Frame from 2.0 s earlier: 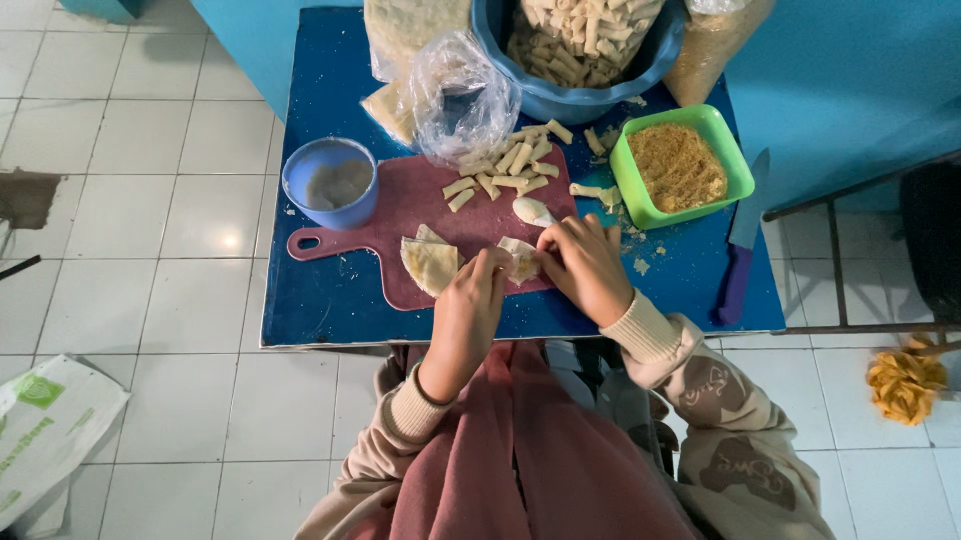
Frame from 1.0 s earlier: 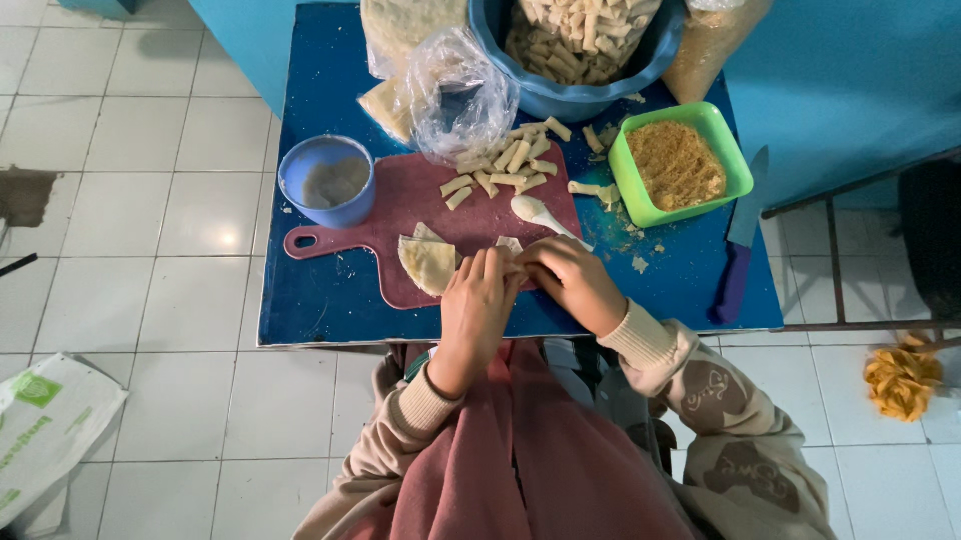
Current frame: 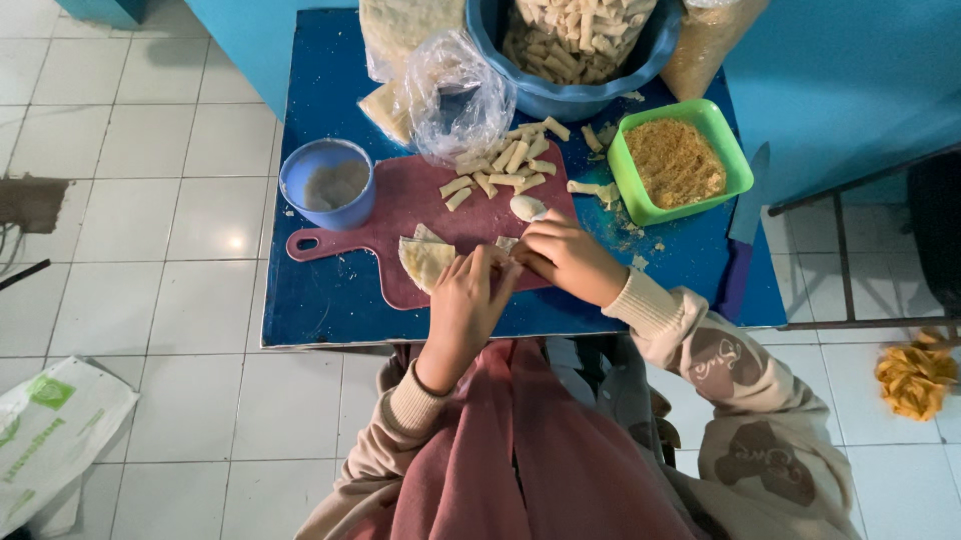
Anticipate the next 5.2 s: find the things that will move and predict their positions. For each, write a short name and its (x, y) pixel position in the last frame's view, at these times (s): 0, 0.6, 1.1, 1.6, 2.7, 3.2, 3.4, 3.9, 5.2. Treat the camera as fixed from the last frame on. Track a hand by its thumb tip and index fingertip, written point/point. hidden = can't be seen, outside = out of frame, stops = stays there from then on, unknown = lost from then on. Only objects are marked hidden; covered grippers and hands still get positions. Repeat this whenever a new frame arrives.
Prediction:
pale pastry wrapper: (508, 256) (507, 253) (507, 256) (504, 252) hidden hidden hidden hidden (475, 212)
pale pastry wrapper: (426, 264) (426, 264) (426, 264) (426, 264) (441, 270) (441, 272) (441, 273) (436, 268) (508, 258)
left hand: (513, 269)/(496, 265) (503, 267)/(506, 257) (498, 268)/(496, 259) (494, 269)/(498, 236) (427, 253)/(422, 239) (428, 260)/(424, 246) (427, 265)/(422, 257) (421, 270)/(414, 260) (487, 276)/(493, 248)
right hand: (520, 260)/(519, 252) (523, 266)/(516, 252) (519, 269)/(519, 258) (517, 265)/(513, 250) (492, 205)/(478, 169) (469, 261)/(443, 243) (464, 260)/(436, 245) (457, 259)/(436, 245) (551, 227)/(545, 215)

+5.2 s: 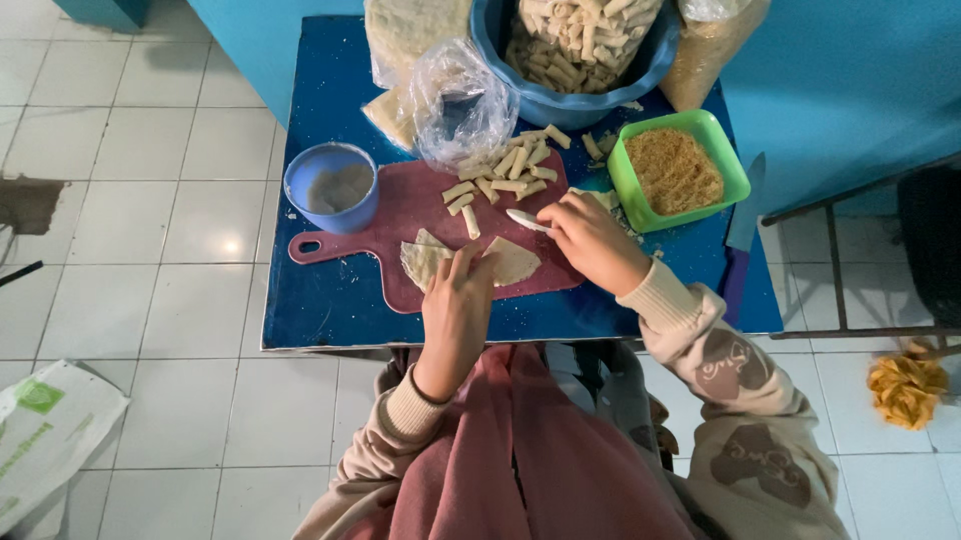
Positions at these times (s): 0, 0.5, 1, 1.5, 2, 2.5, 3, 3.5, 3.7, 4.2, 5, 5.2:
white plastic spoon: (539, 225) (517, 248) (522, 233) (542, 216) (542, 227) stops
left hand: (488, 281)/(494, 253) (488, 275)/(489, 261) (486, 275)/(490, 264) (487, 273)/(490, 265) (485, 276)/(487, 263) (481, 278)/(486, 260) (485, 278)/(486, 264) (493, 283)/(476, 248) (496, 280)/(473, 244) (489, 268)/(477, 248) (504, 270)/(499, 253) (505, 270)/(499, 260)
right hand: (551, 233)/(545, 221) (542, 260)/(512, 245) (540, 241)/(518, 233) (560, 231)/(552, 226) (623, 190)/(624, 188) (643, 194)/(643, 185) (586, 211)/(591, 217) (514, 278)/(502, 259) (508, 275)/(505, 262) (539, 262)/(540, 251) (526, 266)/(521, 255) (524, 271)/(519, 261)

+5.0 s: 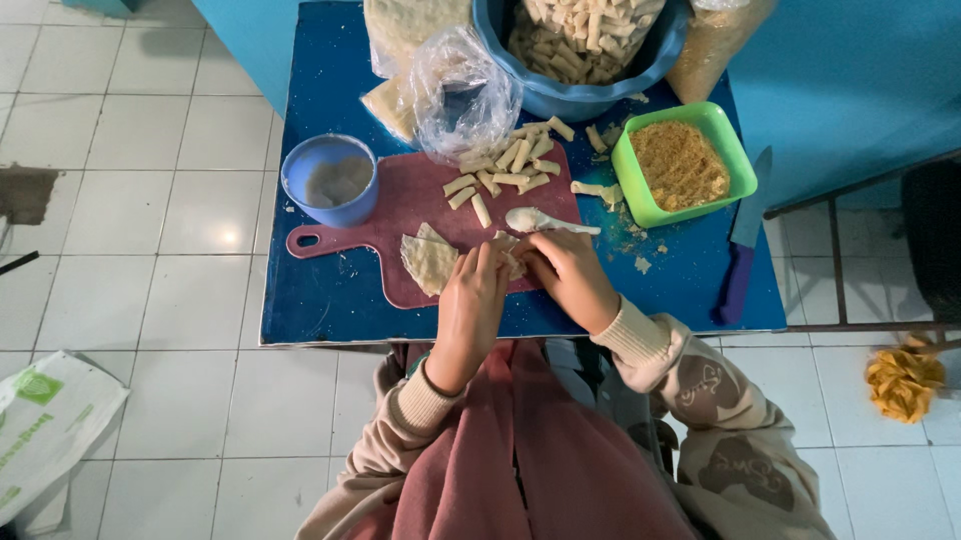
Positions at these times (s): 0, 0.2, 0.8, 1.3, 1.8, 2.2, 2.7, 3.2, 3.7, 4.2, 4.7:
pale pastry wrapper: (509, 256) (509, 256) (506, 252) (504, 254) (502, 257) (502, 250) (497, 247) (487, 246) (483, 237) (509, 179) (509, 179)
pale pastry wrapper: (426, 261) (426, 261) (426, 261) (426, 261) (426, 261) (426, 261) (426, 261) (441, 269) (447, 265) (509, 254) (514, 263)
left hand: (505, 265)/(500, 247) (506, 265)/(500, 255) (493, 282)/(500, 264) (501, 265)/(493, 262) (502, 273)/(494, 250) (494, 267)/(493, 258) (489, 244)/(481, 240) (425, 255)/(425, 233) (432, 254)/(425, 247) (488, 236)/(482, 224) (493, 262)/(493, 245)
right hand: (527, 260)/(522, 249) (525, 265)/(520, 256) (515, 286)/(513, 265) (512, 266)/(513, 255) (516, 276)/(510, 255) (521, 264)/(519, 253) (517, 278)/(504, 244) (502, 258)/(495, 226) (490, 246)/(483, 223) (562, 216)/(555, 197) (556, 239)/(538, 223)

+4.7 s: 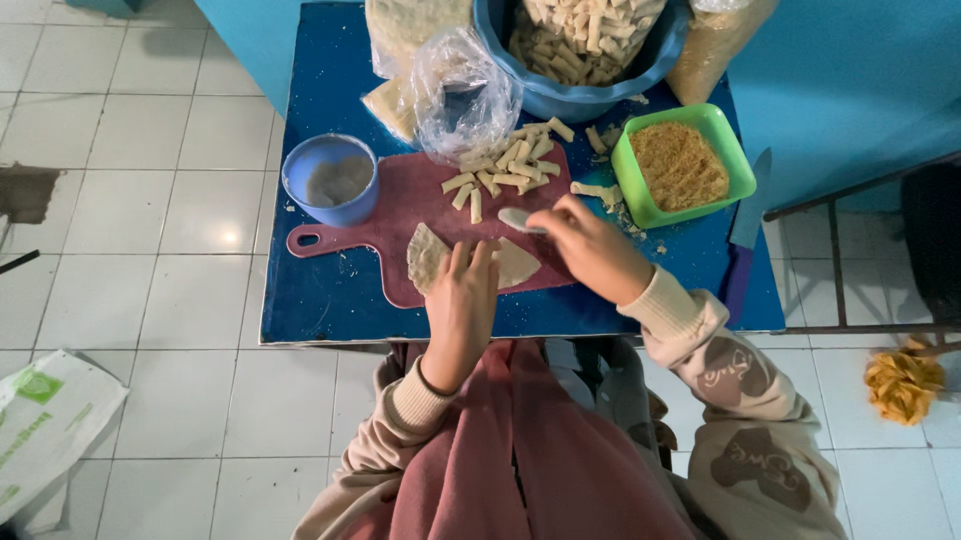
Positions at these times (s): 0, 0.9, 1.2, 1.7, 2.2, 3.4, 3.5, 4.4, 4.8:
white plastic spoon: (530, 224) (520, 235) (523, 248) (541, 213) (535, 222) stops
left hand: (493, 262)/(492, 246) (486, 268)/(489, 257) (486, 267)/(487, 258) (485, 267)/(487, 256) (486, 266)/(484, 254) (485, 278)/(474, 253) (489, 282)/(472, 250) (480, 266)/(464, 238) (493, 265)/(486, 242)
right hand: (555, 240)/(538, 224) (547, 259)/(519, 234) (525, 262)/(526, 247) (553, 242)/(544, 230) (671, 198)/(683, 186) (514, 252)/(517, 249) (502, 263)/(502, 251) (522, 266)/(523, 249) (522, 266)/(532, 256)

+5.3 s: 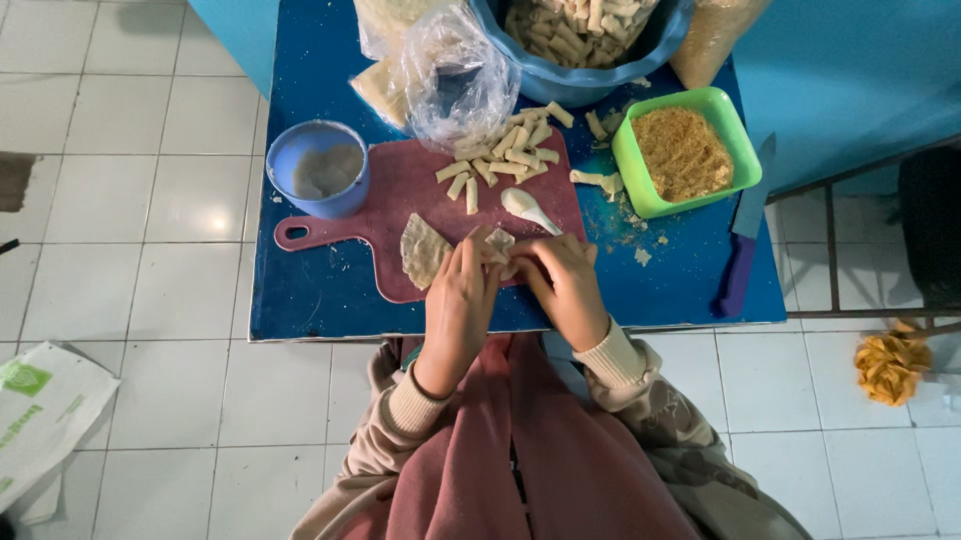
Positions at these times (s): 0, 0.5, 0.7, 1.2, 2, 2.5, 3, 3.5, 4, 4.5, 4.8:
pale pastry wrapper: (499, 252) (497, 257) (498, 253) (500, 245) (494, 247) (501, 249) (493, 242) (517, 246) (502, 220) (513, 135) (513, 135)
pale pastry wrapper: (422, 251) (422, 251) (422, 251) (422, 251) (422, 251) (422, 251) (422, 251) (437, 263) (450, 268) (495, 261) (513, 268)
left hand: (500, 266)/(485, 228) (498, 285)/(487, 256) (492, 279)/(489, 264) (499, 259)/(486, 250) (490, 268)/(491, 231) (490, 258)/(491, 250) (456, 241)/(446, 204) (425, 242)/(418, 224) (455, 244)/(445, 238) (478, 249)/(470, 248) (492, 258)/(494, 244)
right hand: (517, 264)/(515, 253) (515, 276)/(506, 258) (506, 285)/(505, 260) (512, 255)/(513, 248) (508, 262)/(504, 242) (517, 260)/(515, 245) (516, 261)/(502, 224) (518, 217)/(509, 217) (519, 223)/(511, 207) (541, 226)/(543, 202) (542, 232)/(532, 218)

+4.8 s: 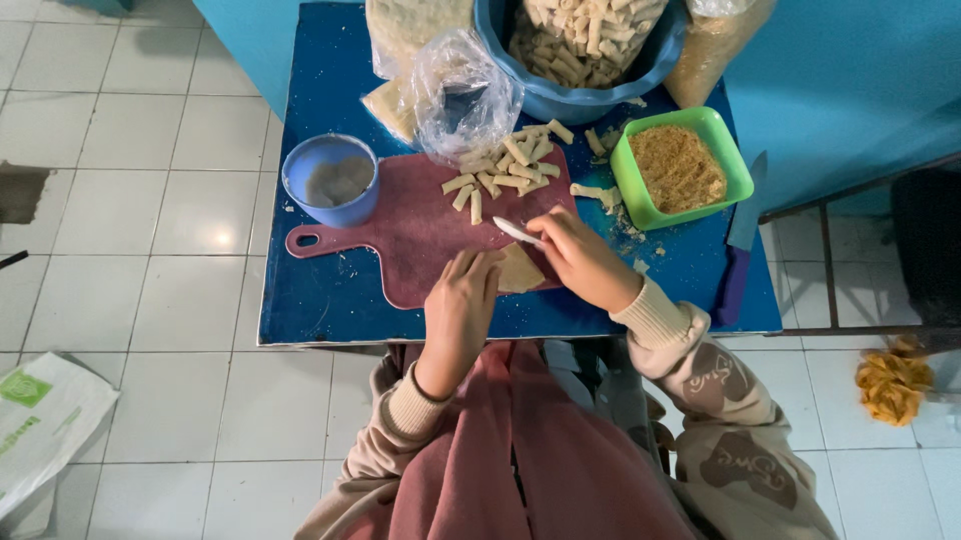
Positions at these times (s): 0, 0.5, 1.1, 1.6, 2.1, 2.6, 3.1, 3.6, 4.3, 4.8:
white plastic spoon: (527, 237) (524, 250) (530, 238) (544, 221) (533, 240) (554, 227) stops
left hand: (495, 268)/(497, 254) (492, 275)/(496, 258) (492, 277)/(495, 261) (490, 277)/(496, 260) (491, 277)/(494, 262) (491, 276)/(495, 262) (488, 273)/(488, 257) (485, 274)/(487, 251) (504, 283)/(478, 244) (497, 278)/(475, 245)
right hand: (543, 244)/(534, 230) (552, 271)/(523, 246) (558, 264)/(523, 240) (550, 241)/(540, 225) (538, 258)/(537, 241) (587, 224)/(590, 222) (649, 195)/(652, 189) (627, 195)/(634, 201) (515, 277)/(507, 260) (510, 276)/(515, 261)

